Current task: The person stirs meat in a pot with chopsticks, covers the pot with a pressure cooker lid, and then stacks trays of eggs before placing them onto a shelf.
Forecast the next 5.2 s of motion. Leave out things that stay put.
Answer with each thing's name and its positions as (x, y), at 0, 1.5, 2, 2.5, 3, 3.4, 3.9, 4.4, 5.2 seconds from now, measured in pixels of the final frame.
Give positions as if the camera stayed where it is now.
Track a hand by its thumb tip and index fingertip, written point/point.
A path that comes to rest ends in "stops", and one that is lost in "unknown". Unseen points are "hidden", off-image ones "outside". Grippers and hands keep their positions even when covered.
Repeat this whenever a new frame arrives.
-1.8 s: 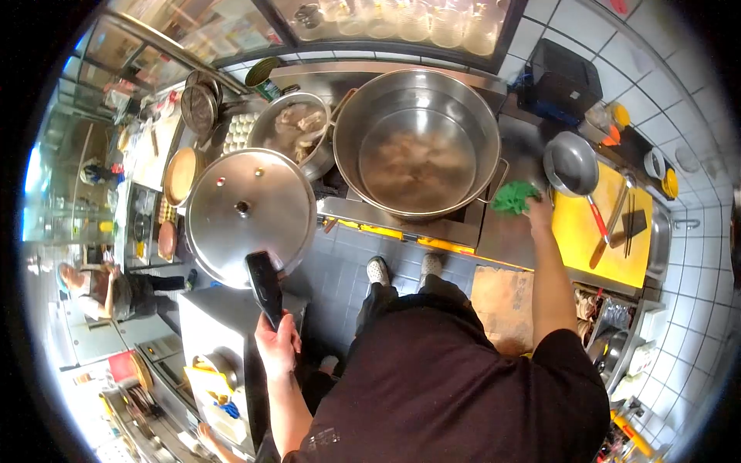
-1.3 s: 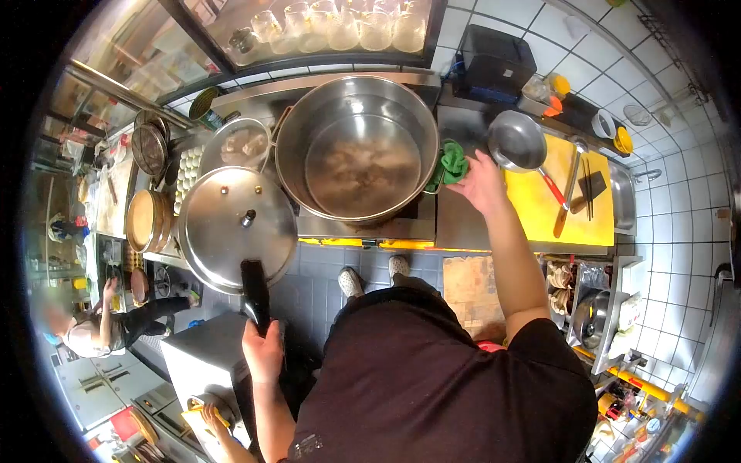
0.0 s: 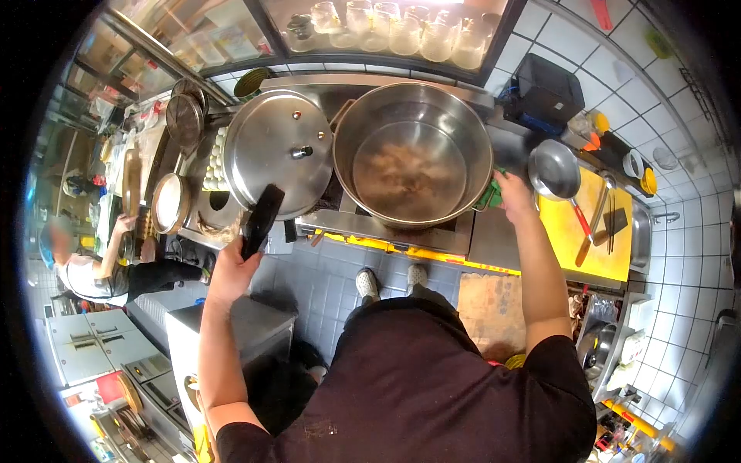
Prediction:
steel pressure cooker lid with black handle: (279, 154) (195, 161) (184, 173) (463, 110) (547, 169) (483, 150) (407, 139) (306, 120) (256, 149)
pressure cooker pot with meat: (290, 147) (290, 147) (290, 147) (290, 147) (279, 153) (275, 154) (271, 155) (277, 149) (273, 185)
green cloth: (492, 193) (506, 235) (496, 230) stops
left hand: (259, 253)/(252, 248) (223, 244)/(222, 248) (251, 270)/(246, 263) (374, 301)/(364, 266) (298, 214)/(286, 210) (266, 221)/(264, 215) (254, 228)/(247, 218) (247, 218)/(243, 208) (242, 222)/(242, 215)
right hand: (494, 171)/(488, 172) (520, 228)/(528, 234) (269, 289)/(271, 268) (389, 280)/(392, 250) (481, 297)/(487, 291) (424, 292)/(432, 291) (362, 289)/(369, 289) (307, 258)/(312, 254) (263, 200)/(269, 213)

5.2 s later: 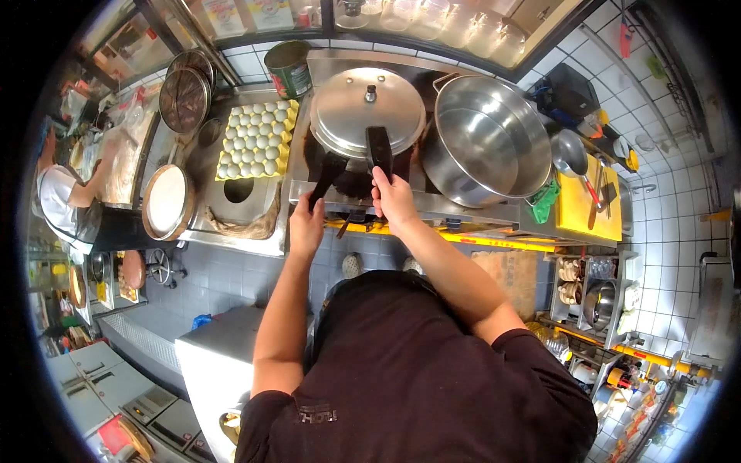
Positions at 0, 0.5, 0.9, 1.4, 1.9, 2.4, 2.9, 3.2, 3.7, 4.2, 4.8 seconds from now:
steel pressure cooker lid with black handle: (368, 111) (364, 109) (357, 110) (359, 111) (361, 110) (375, 108) (385, 108) (383, 110) (378, 109) (365, 112) (366, 112)
pressure cooker pot with meat: (357, 159) (351, 157) (345, 159) (346, 159) (345, 159) (385, 156) (385, 156) (385, 156) (385, 156) (368, 160) (367, 161)
left hand: (321, 201)/(315, 194) (321, 202)/(316, 194) (321, 201)/(315, 193) (322, 203)/(318, 195) (325, 202)/(321, 193) (375, 82)/(349, 44) (412, 75)/(392, 46) (412, 80)/(394, 48) (397, 62)/(383, 33) (334, 199)/(317, 176) (339, 199)/(325, 196)
right hand: (374, 169)/(374, 185) (366, 165)/(366, 182) (364, 166)/(364, 184) (363, 165)/(359, 184) (365, 167)/(347, 190) (380, 171)/(329, 189) (375, 179)/(327, 183) (333, 180)/(315, 188) (344, 213)/(343, 207) (455, 284)/(455, 285) (471, 281)/(474, 280)

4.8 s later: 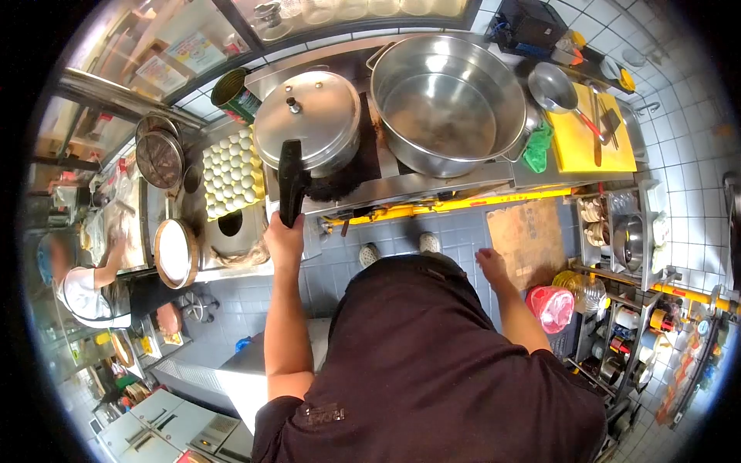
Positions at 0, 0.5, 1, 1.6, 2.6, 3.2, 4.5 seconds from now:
pressure cooker pot with meat: (329, 163) (329, 166) (321, 144) stops
left hand: (301, 216)/(288, 216) (312, 216)/(297, 218) (298, 256)/(279, 251) (345, 288)/(340, 284) (386, 311)/(373, 312) (329, 330)/(326, 330) (272, 363)/(259, 371)
right hand: (475, 253)/(479, 251) (487, 249)/(488, 247) (488, 243)/(492, 240) (492, 292)/(455, 261) (476, 275)/(453, 248) (366, 317)/(345, 298) (242, 320)/(233, 299)

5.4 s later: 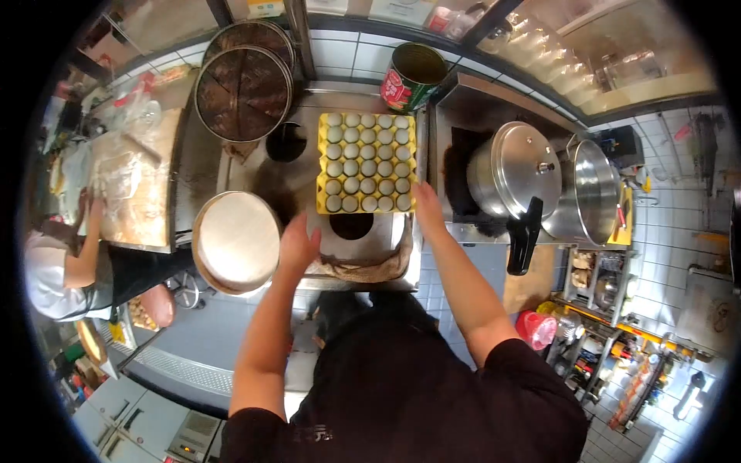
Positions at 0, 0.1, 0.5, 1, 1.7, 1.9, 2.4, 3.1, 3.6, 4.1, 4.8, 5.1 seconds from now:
yellow tray of pale green eggs: (367, 162) (366, 161) (367, 162) (363, 168) (362, 170) (338, 185) (329, 206) (376, 200) (376, 209) (370, 198) (373, 196) (359, 203)
left hand: (318, 231)/(305, 215) (321, 201)/(309, 186) (334, 163)/(324, 163) (330, 157)/(320, 162) (315, 166)/(305, 170) (278, 187)/(272, 192) (282, 243)/(271, 253) (379, 253)/(361, 266) (391, 260)/(382, 267) (395, 257)/(387, 260) (373, 249)/(367, 251) (335, 246)/(333, 249)
right hand: (413, 186)/(420, 183) (415, 172)/(423, 171) (403, 157)/(411, 162) (402, 149)/(406, 159) (406, 153)/(401, 156) (396, 158)/(387, 161) (378, 153)/(369, 149) (384, 135)/(367, 139) (356, 166)/(337, 166) (354, 169)/(328, 166) (393, 161)/(377, 153) (381, 177)/(374, 167)

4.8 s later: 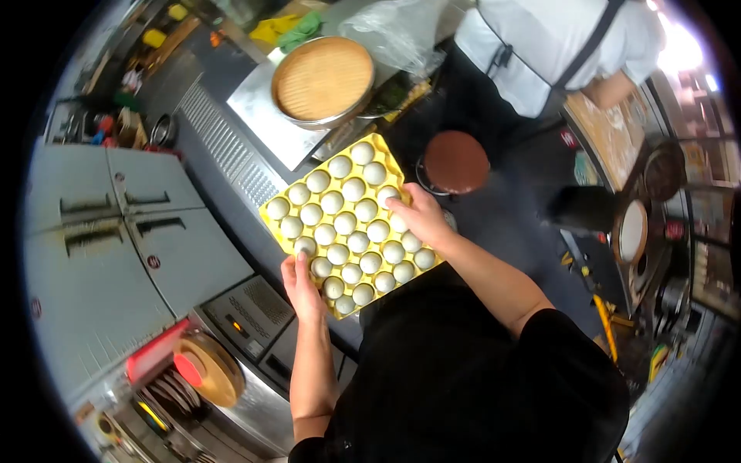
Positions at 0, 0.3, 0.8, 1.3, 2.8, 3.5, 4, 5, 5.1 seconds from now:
yellow tray of pale green eggs: (351, 226) (353, 226) (361, 226) (366, 237) (371, 230) stops
yellow tray of brown eggs: (252, 183) (252, 183) (252, 183) (252, 183) (371, 129) (373, 129) (395, 158) (399, 202) (401, 205)
left hand: (312, 263)/(316, 263) (305, 239)/(308, 242) (312, 236)/(316, 236) (319, 234)/(325, 244) (344, 227)/(336, 219) (341, 225)/(337, 214) (374, 123)/(369, 118) (405, 141)/(387, 145) (407, 144)/(389, 147)
right hand: (401, 210)/(413, 197) (394, 220)/(411, 211) (385, 226)/(404, 223) (383, 231)/(398, 235) (388, 140)/(392, 144) (389, 140)/(397, 144) (412, 170)/(420, 174) (413, 225)/(419, 220) (413, 229)/(420, 225)

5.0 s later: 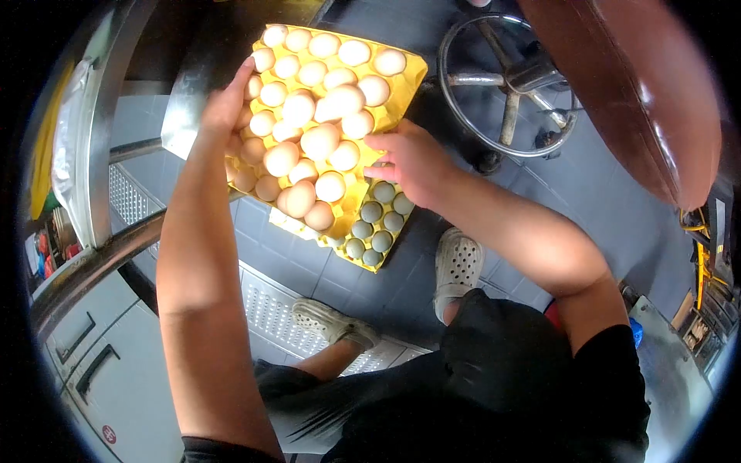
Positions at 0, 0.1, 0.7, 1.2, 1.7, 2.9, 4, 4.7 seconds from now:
yellow tray of brown eggs: (317, 130) (323, 129) (357, 169) (348, 216) (336, 200) (329, 197) (244, 97) (242, 97)
left hand: (251, 64)/(243, 93) (255, 62)/(246, 92) (276, 84)/(270, 115) (274, 224)/(296, 227) (292, 246)/(312, 239) (286, 245)/(309, 223) (196, 164)/(221, 141) (246, 201)/(284, 155)
right hand: (365, 135)/(365, 123) (371, 142)/(372, 128) (428, 191)/(425, 168) (407, 183)/(404, 171) (345, 144)/(352, 133) (349, 144)/(356, 143) (233, 16)/(237, 29) (232, 22)/(237, 33)

